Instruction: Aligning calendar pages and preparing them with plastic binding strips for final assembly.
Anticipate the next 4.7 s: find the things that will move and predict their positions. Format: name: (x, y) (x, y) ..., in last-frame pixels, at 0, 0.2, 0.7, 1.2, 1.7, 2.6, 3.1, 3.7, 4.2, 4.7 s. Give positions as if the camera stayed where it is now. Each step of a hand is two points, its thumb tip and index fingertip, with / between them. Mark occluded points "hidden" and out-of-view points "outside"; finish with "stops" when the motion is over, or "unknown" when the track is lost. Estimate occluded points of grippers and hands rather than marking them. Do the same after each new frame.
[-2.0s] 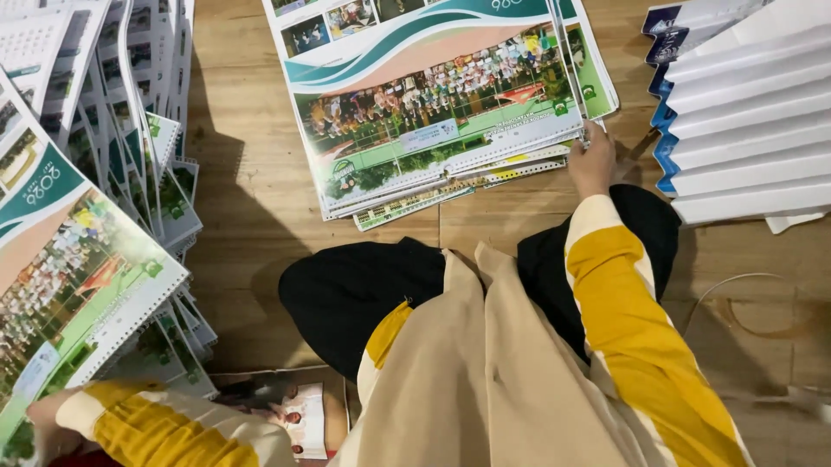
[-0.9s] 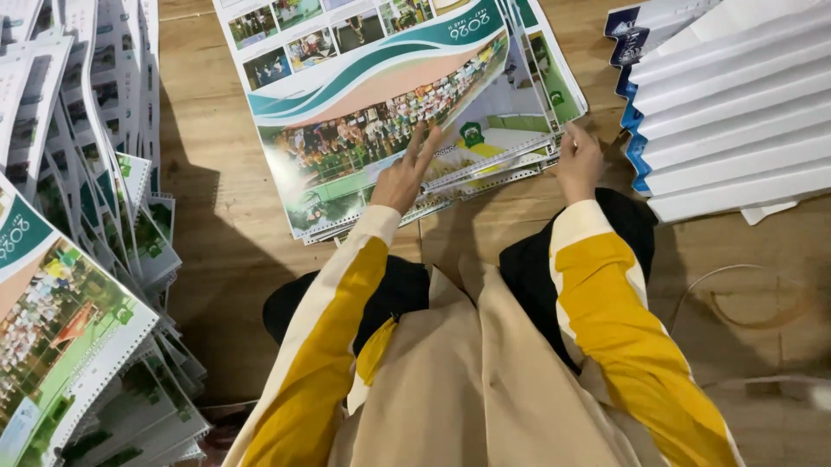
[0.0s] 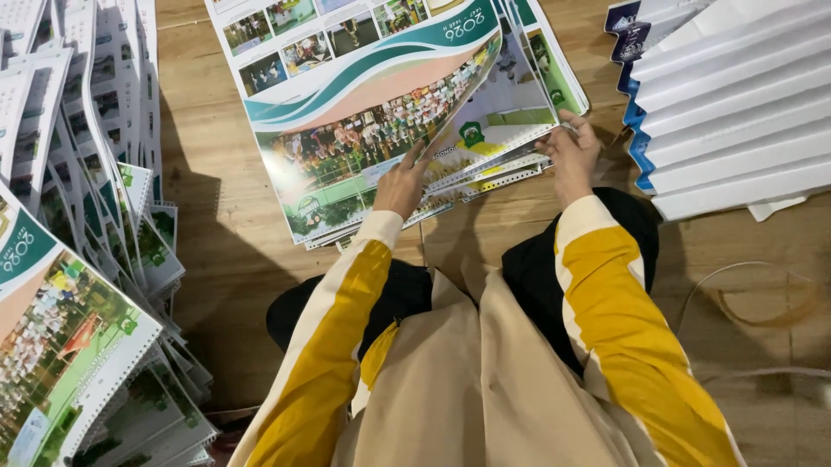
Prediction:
2026 photo wall calendar: (367, 93) (368, 91) (373, 86) (373, 88) (348, 82) (376, 88) (359, 84) (383, 87) (371, 106) (368, 144)
left hand: (416, 173)/(433, 155) (422, 172)/(434, 152) (435, 158)/(436, 148) (438, 161)/(448, 140) (370, 129)/(372, 126) (404, 125)/(405, 118) (332, 115)/(305, 82) (444, 162)/(447, 134) (401, 202)/(441, 190) (310, 237)/(299, 212)
right hand: (555, 128)/(561, 113) (550, 124)/(558, 113) (536, 116)/(554, 112) (543, 127)/(559, 112) (546, 139)/(556, 125) (552, 102)/(548, 92) (543, 114)/(551, 108) (539, 99)/(534, 89) (589, 136)/(555, 144) (518, 178)/(523, 172)

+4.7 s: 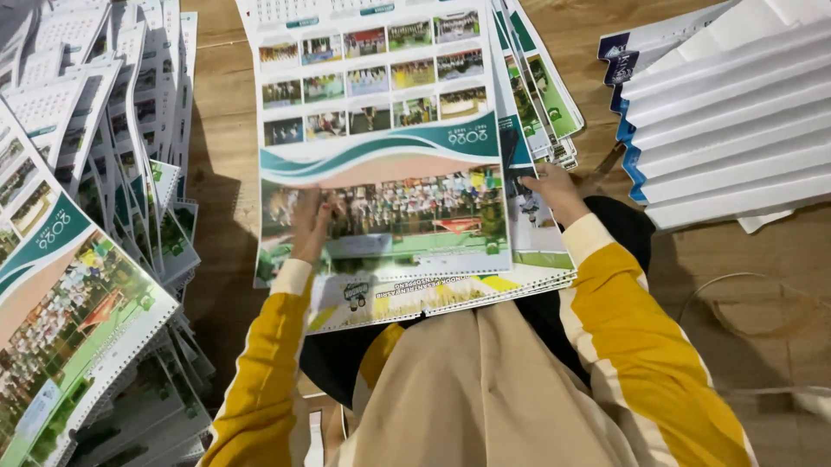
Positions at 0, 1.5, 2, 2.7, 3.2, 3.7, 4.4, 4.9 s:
2026 photo wall calendar: (383, 140) (393, 140) (386, 120) (349, 36) (377, 41) (382, 56) (398, 98) (400, 98)
left hand: (328, 212)/(318, 193) (283, 214)/(275, 213) (291, 172)/(277, 155) (155, 44)/(77, 27) (230, 66)/(152, 54) (268, 122)/(217, 113) (307, 161)/(297, 161) (322, 190)/(294, 178)
right hand: (521, 174)/(526, 170) (514, 176)/(527, 165) (498, 132)/(503, 129) (548, 7)/outside (545, 40)/(576, 12) (526, 114)/(556, 92) (532, 135)/(535, 119) (532, 134)/(544, 118)

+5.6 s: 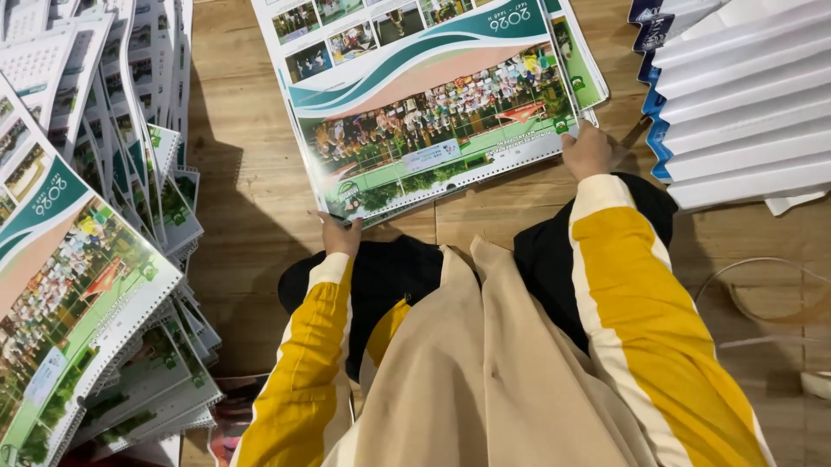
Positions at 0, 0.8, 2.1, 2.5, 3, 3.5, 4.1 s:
2026 photo wall calendar: (418, 84) (421, 28) (421, 28) (421, 28) (421, 28) (421, 28) (425, 36)
white spiral binding strip: hidden hidden (543, 130) (506, 170) (518, 175) (516, 162) (524, 154)
left hand: (358, 219)/(316, 211) (156, 37)/(167, 37) (467, 150)/(468, 142) (429, 166)/(450, 167) (480, 194)/(475, 192) (482, 190)/(479, 188) (470, 176)/(468, 182)

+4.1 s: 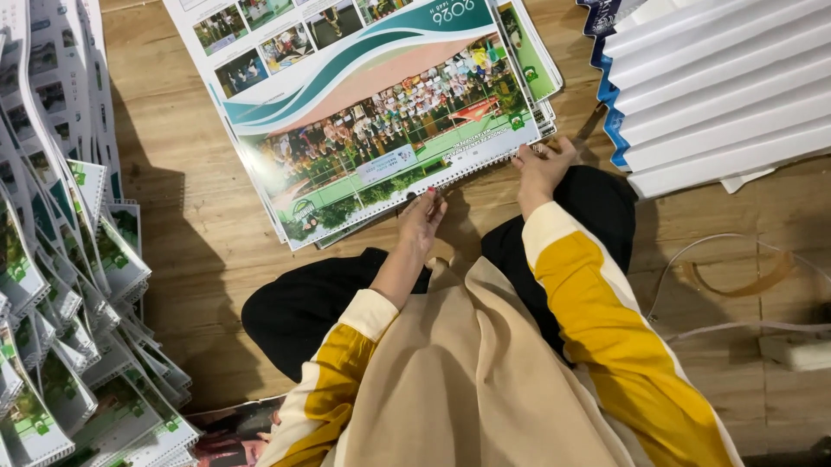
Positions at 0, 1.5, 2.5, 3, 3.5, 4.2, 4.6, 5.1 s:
right hand: (523, 145)/(566, 140) (528, 140)/(541, 140) (525, 141)/(531, 147) (509, 150)/(519, 158) (515, 148)/(518, 153) (503, 158)/(513, 159) (505, 149)/(510, 158) (505, 152)/(506, 160)

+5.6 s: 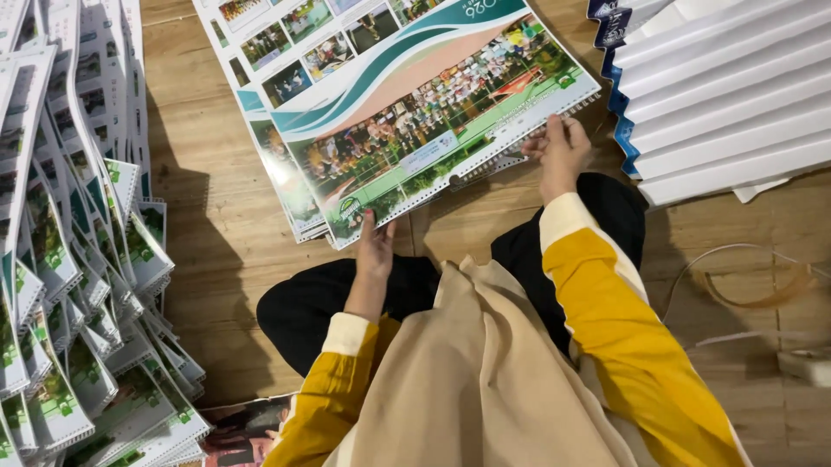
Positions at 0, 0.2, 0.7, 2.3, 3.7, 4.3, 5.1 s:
2026 photo wall calendar: (403, 80) (389, 81) (374, 68) (358, 46) (432, 103) stops
white spiral binding strip: (539, 131) (526, 141) stops
white pleated paper sheet: (725, 93) (725, 93) (731, 144) (702, 105) stops
left hand: (368, 210)/(377, 212) (356, 215)/(357, 219) (362, 217)/(365, 220) (348, 225)/(339, 231) (401, 231)/(395, 229) (392, 228)/(388, 232) (389, 228)/(390, 229)
right hand: (553, 117)/(550, 121) (550, 126)/(549, 126) (712, 172)/(775, 200) (801, 265)/(807, 260) (468, 200)/(471, 193) (459, 191)/(474, 192) (457, 187)/(469, 188)

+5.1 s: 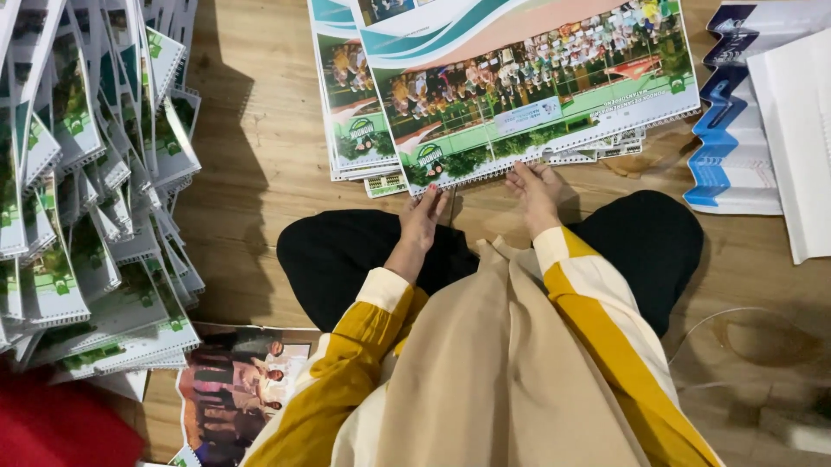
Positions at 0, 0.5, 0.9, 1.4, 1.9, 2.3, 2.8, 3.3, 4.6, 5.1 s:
2026 photo wall calendar: (526, 67) (526, 66) (525, 67) (528, 62) (527, 62) (522, 63) (522, 66) (476, 58) (154, 42) hidden
white spiral binding strip: (630, 131) (630, 131) (630, 131) (630, 131) (630, 131) (630, 131) (630, 131) (546, 199) hidden hidden
white spiral binding strip: (474, 178) (474, 179) (471, 179) (475, 179) (474, 181) (470, 185) (466, 189) (396, 198) hidden hidden
left hand: (433, 186)/(431, 188) (438, 185)/(434, 190) (435, 187)/(429, 193) (433, 185)/(426, 191) (430, 189)/(419, 193) (426, 191)/(417, 190) (442, 188)/(438, 193) (417, 183)/(402, 195) (25, 198)/outside unknown
right hand: (517, 162)/(528, 167) (518, 162)/(530, 167) (521, 160)/(528, 164) (539, 156)/(534, 164) (536, 155)/(544, 159) (532, 162)/(539, 164) (528, 164)/(532, 168) (583, 154)/(599, 147) (541, 193)/(547, 197) (614, 150)/(628, 138)

